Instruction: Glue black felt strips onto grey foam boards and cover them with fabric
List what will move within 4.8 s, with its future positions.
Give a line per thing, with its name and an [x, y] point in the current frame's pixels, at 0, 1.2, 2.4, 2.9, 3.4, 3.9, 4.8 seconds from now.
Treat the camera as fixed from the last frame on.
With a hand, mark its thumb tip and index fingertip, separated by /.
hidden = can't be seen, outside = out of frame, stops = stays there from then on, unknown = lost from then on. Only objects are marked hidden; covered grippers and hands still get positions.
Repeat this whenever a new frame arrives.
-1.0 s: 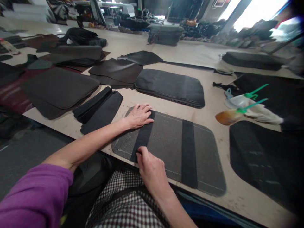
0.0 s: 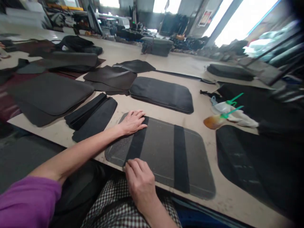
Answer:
black felt strip: [137, 142] [142, 141] [145, 137] stops
black fabric with printed lettering: [259, 168] [259, 168] [259, 168] [259, 168] [274, 175] [276, 175] [250, 170]
left hand: [146, 126]/[145, 120] [143, 119]/[145, 115] [132, 145]/[135, 136] unknown
right hand: [128, 168]/[125, 168] [140, 167]/[138, 164] unknown

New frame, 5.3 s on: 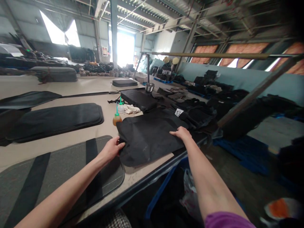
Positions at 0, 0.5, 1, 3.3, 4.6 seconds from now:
black fabric with printed lettering: [148, 136] [150, 136] [152, 129] [46, 190] [66, 186]
left hand: [128, 145]/[126, 142] [128, 143]/[126, 142] [117, 134]/[118, 137] outside outside
right hand: [173, 129]/[176, 128] [172, 126]/[174, 126] [185, 120]/[186, 119] [111, 159]/[115, 152] [111, 160]/[118, 149]

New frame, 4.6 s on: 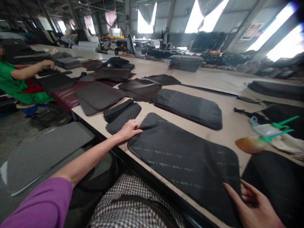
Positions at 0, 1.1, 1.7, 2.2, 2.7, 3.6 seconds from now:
black fabric with printed lettering: [183, 161] [178, 159] [176, 153] [178, 154] [178, 154] [175, 158]
left hand: [142, 131]/[136, 131] [141, 132]/[146, 126] [143, 126]/[145, 119] [157, 132]/[159, 122] [166, 156]/[168, 139] [155, 126]/[154, 120]
right hand: [229, 185]/[240, 182] [232, 190]/[227, 171] [246, 181]/[242, 172] [203, 155]/[212, 147] [188, 166]/[203, 155] [220, 158]/[223, 151]

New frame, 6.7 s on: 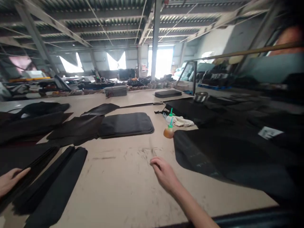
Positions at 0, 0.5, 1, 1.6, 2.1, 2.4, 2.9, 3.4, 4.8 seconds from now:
plain black fabric panel: hidden hidden [126, 178] [129, 185] stops
amber glue bottle with green nozzle: [169, 132] [169, 132] [169, 132] [169, 132] [170, 132] [166, 131] [114, 176] [98, 193] [151, 149]
right hand: [155, 164]/[151, 166] [157, 166]/[152, 164] [167, 163]/[163, 157] [174, 160]/[175, 152] [164, 132]/[170, 129] [163, 131]/[166, 125] [110, 180]/[112, 165] [91, 203]/[91, 185] [150, 153]/[148, 143]

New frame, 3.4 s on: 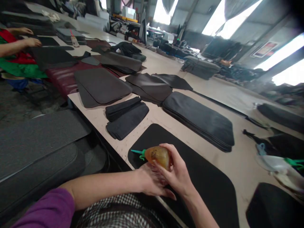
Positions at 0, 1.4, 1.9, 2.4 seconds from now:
amber glue bottle with green nozzle: [158, 156] [236, 176] outside outside
left hand: [178, 202]/[178, 173] [178, 199]/[185, 181] [174, 196]/[186, 182] [173, 194]/[184, 182]
right hand: [155, 161]/[160, 148] [235, 181]/[243, 169] outside outside

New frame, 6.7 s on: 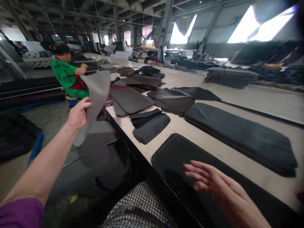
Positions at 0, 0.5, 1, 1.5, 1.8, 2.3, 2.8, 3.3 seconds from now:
plain grey foam board: [95, 98] [158, 142] [153, 145] [165, 148] [198, 164] [210, 183] [208, 184] [220, 197]
left hand: [93, 104]/[96, 102] [154, 152]/[154, 153] [128, 121]/[124, 116] [132, 128]/[128, 124] [162, 135]/[155, 129] [177, 148]/[170, 141] [177, 149]/[170, 143] [179, 152]/[175, 144]
right hand: [211, 166]/[190, 159] [190, 150]/[195, 145] [192, 151]/[192, 145] [234, 170]/[240, 157] outside outside outside outside

